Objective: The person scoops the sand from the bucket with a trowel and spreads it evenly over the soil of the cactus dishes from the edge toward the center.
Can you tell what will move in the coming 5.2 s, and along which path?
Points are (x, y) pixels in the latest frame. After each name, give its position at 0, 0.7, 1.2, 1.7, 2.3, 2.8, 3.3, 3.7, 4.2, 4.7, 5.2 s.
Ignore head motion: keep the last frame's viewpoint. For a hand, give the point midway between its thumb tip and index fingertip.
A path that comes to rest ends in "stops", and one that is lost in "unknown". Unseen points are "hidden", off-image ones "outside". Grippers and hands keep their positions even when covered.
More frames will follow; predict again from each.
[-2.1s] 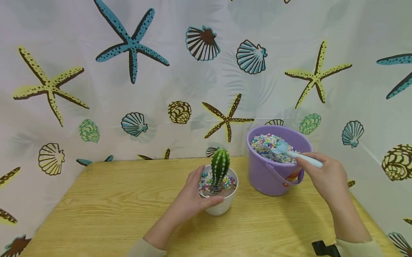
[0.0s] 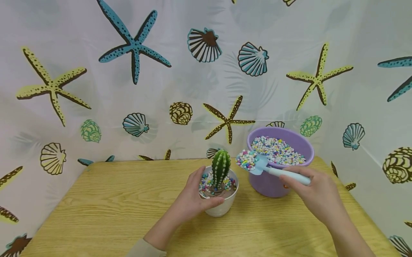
light blue plastic trowel: (267, 168) (262, 175) (259, 178) (255, 181) (253, 182) (253, 183) (253, 180) (252, 179) stops
right hand: (262, 168) (257, 173) (254, 176) (250, 178) (249, 181) (249, 181) (249, 179) stops

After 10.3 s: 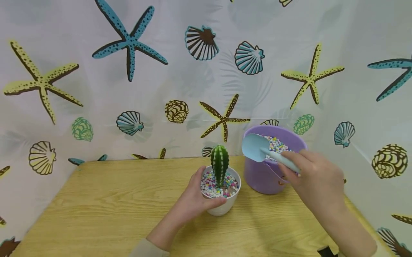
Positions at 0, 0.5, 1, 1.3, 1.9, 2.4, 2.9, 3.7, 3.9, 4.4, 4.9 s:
light blue plastic trowel: (268, 152) (283, 145) (292, 144) (295, 146) (297, 152) (297, 153) (300, 153) (286, 154) (281, 154) (274, 150) (273, 149)
right hand: (263, 156) (277, 148) (282, 145) (284, 146) (285, 149) (285, 149) (289, 149) (273, 151) (268, 152) (262, 149) (261, 147)

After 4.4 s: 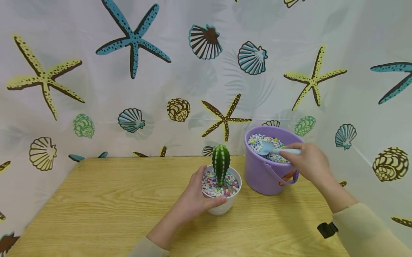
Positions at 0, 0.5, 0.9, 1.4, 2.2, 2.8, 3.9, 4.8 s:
light blue plastic trowel: (275, 151) (274, 150) (274, 150) (278, 149) (284, 151) (288, 152) stops
right hand: (263, 149) (262, 148) (263, 148) (266, 148) (272, 150) (276, 152) stops

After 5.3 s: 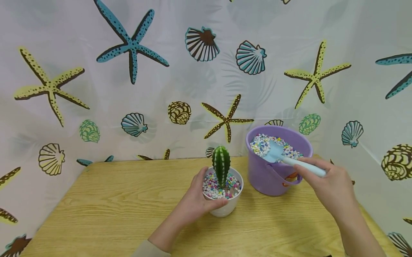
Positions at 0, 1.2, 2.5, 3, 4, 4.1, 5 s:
light blue plastic trowel: (285, 159) (271, 171) (260, 181) (259, 182) (259, 181) stops
right hand: (276, 159) (265, 169) (255, 178) stops

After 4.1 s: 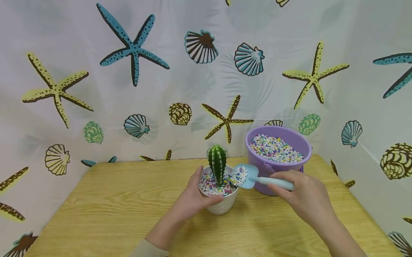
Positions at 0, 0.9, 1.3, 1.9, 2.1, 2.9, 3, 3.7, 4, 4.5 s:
light blue plastic trowel: (258, 180) (257, 177) (257, 177) (255, 175) (255, 176) (255, 175) stops

